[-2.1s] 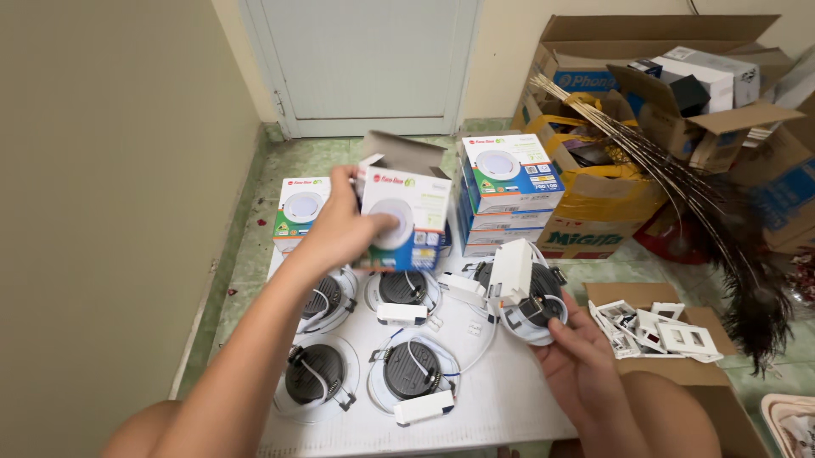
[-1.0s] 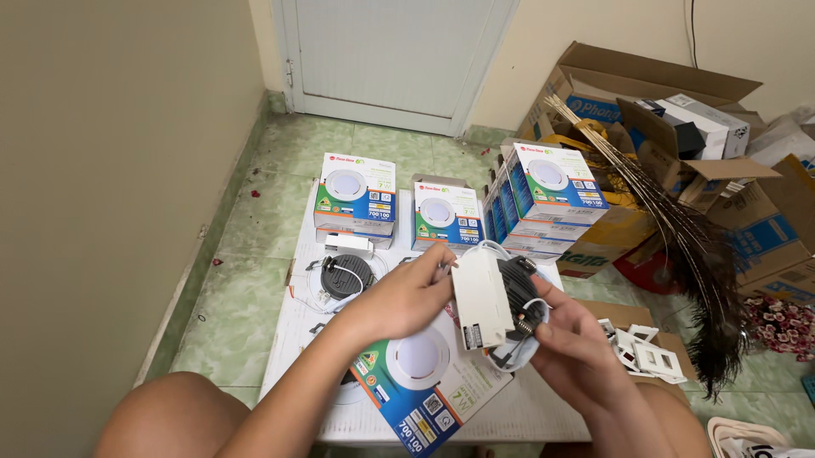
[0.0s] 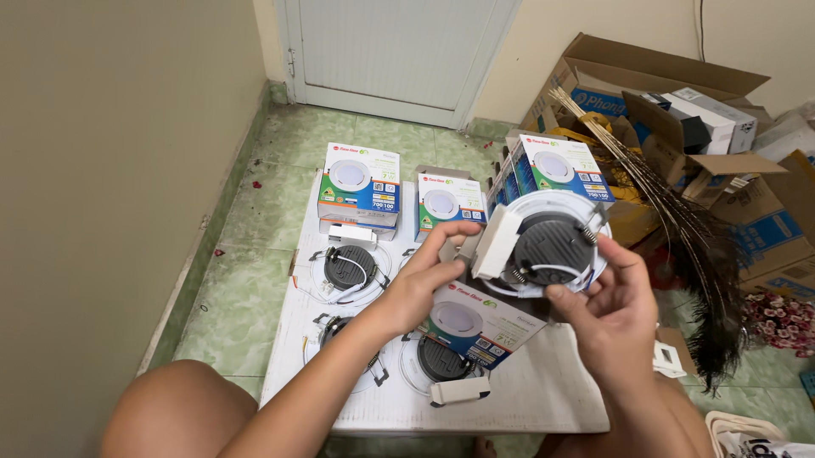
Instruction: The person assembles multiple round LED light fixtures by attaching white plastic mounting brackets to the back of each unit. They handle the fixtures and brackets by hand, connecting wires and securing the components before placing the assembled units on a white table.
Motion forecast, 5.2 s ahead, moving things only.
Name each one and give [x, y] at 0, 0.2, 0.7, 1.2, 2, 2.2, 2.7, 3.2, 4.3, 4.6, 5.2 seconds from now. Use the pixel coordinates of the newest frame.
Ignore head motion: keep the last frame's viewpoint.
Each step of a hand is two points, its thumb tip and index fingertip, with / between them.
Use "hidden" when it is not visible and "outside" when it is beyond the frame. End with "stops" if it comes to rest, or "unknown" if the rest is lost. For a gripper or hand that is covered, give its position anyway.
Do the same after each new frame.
white and blue LED downlight box: [479, 321] [473, 323] [471, 327] [473, 330] [471, 328] [470, 328] [471, 324] [480, 321] [457, 280] [457, 301] [455, 306]
round LED downlight with white driver: [545, 247] [527, 250] [503, 263] [511, 274] [489, 288] [486, 291] [477, 300] [467, 299] hidden hidden hidden
small white wire connector: hidden hidden hidden hidden hidden hidden hidden hidden hidden [510, 305] [501, 243]
left hand: [459, 267]/[476, 231] [447, 275]/[465, 233] [467, 288]/[457, 240] [468, 296]/[468, 255] [447, 305]/[458, 263] [446, 305]/[458, 265] [456, 302]/[467, 288] [445, 321]/[440, 260] [440, 272]/[426, 240] [442, 287]/[433, 281] [440, 294]/[403, 284]
right hand: [554, 293]/[596, 242] [532, 298]/[576, 250] [511, 304]/[553, 266] [531, 320]/[560, 286] [534, 306]/[545, 272] [534, 305]/[534, 279] [524, 302]/[509, 289] [506, 324]/[501, 291] [516, 326]/[513, 325] [508, 313]/[513, 300] [494, 258]/[503, 229]

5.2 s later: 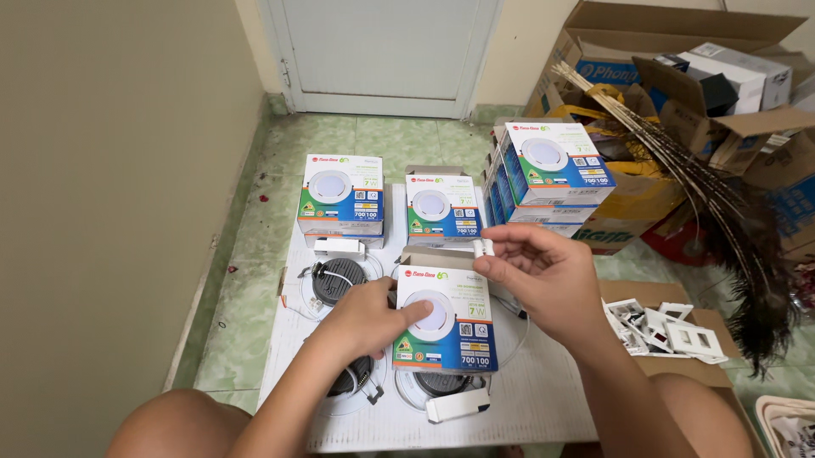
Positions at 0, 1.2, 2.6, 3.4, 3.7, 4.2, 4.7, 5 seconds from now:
white and blue LED downlight box: [444, 317] [456, 304] stops
left hand: [426, 307]/[393, 296] [467, 249]/[464, 221] [479, 257]/[479, 226] [473, 256]/[475, 230] [477, 257]/[483, 235] [475, 258]/[475, 232] [478, 262]/[480, 230] [487, 266]/[482, 232]
right hand: [478, 265]/[486, 233] [483, 258]/[486, 226] [487, 259]/[487, 238] [489, 262]/[486, 252] [499, 252]/[486, 259] [488, 264]/[487, 244] [482, 269]/[488, 235] [485, 269]/[493, 238]

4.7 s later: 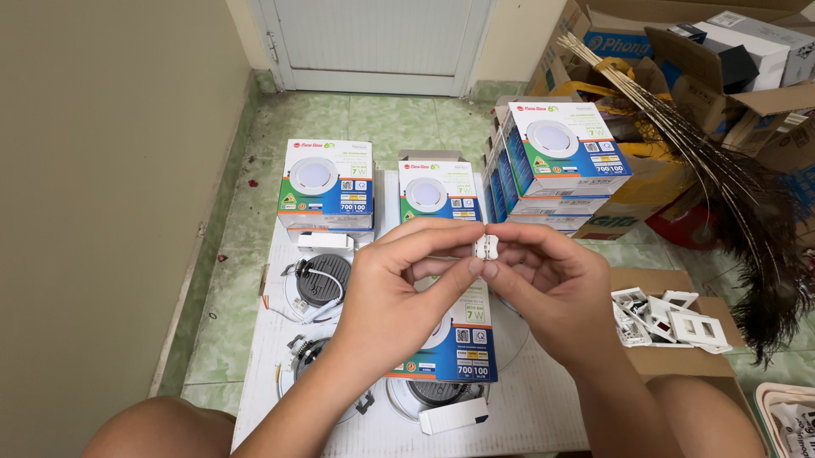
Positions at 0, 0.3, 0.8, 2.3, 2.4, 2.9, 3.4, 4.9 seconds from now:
white and blue LED downlight box: [452, 329] [452, 329] [452, 329] [452, 329] [452, 329] [452, 329] [452, 329] [466, 257]
small white wire connector: [486, 247] [483, 247] [488, 249] [485, 251] [486, 251] [486, 253] [499, 239] [537, 248]
left hand: [477, 265]/[480, 228] [487, 271]/[481, 229] [484, 269]/[481, 237] [488, 272]/[477, 241] [487, 271]/[476, 243] [479, 265]/[483, 250] [445, 263]/[420, 254] [430, 283]/[421, 225]
right hand: [481, 268]/[488, 230] [485, 270]/[494, 234] [486, 269]/[496, 234] [480, 272]/[490, 235] [480, 272]/[491, 235] [478, 273]/[492, 245] [493, 258]/[497, 235] [537, 266]/[537, 240]

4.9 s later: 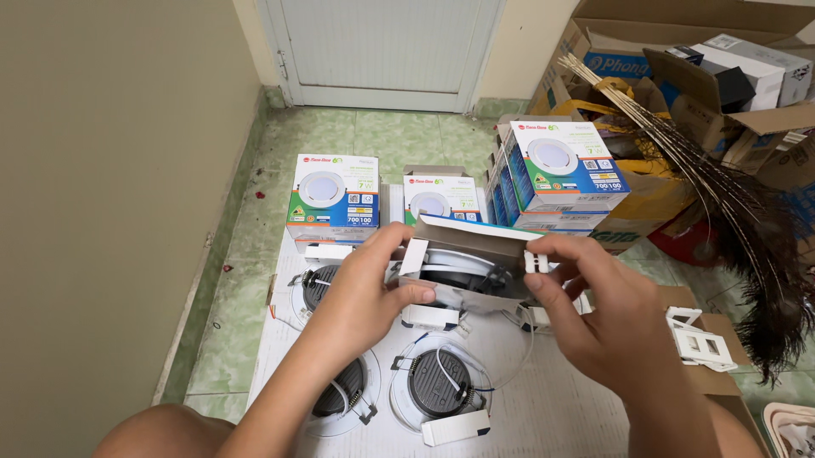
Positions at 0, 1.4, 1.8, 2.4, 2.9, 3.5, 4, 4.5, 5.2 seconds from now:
white and blue LED downlight box: [467, 270] [457, 283] [457, 283] [457, 284] [453, 263] [326, 170] [330, 177] stops
left hand: [433, 295]/[425, 239] [399, 272]/[430, 235] [415, 264]/[441, 249] [419, 290]/[434, 269] [404, 289]/[400, 237] [297, 206]/[284, 169] [304, 226]/[291, 186] [296, 233]/[273, 195] [414, 402]/[434, 362]
right hand: [536, 279]/[537, 254] [504, 276]/[500, 249] [507, 278]/[494, 254] [493, 299]/[492, 250] [483, 295]/[485, 245] [329, 223]/[371, 162] [357, 231]/[375, 174] [384, 232]/[401, 182] [469, 450]/[457, 410]

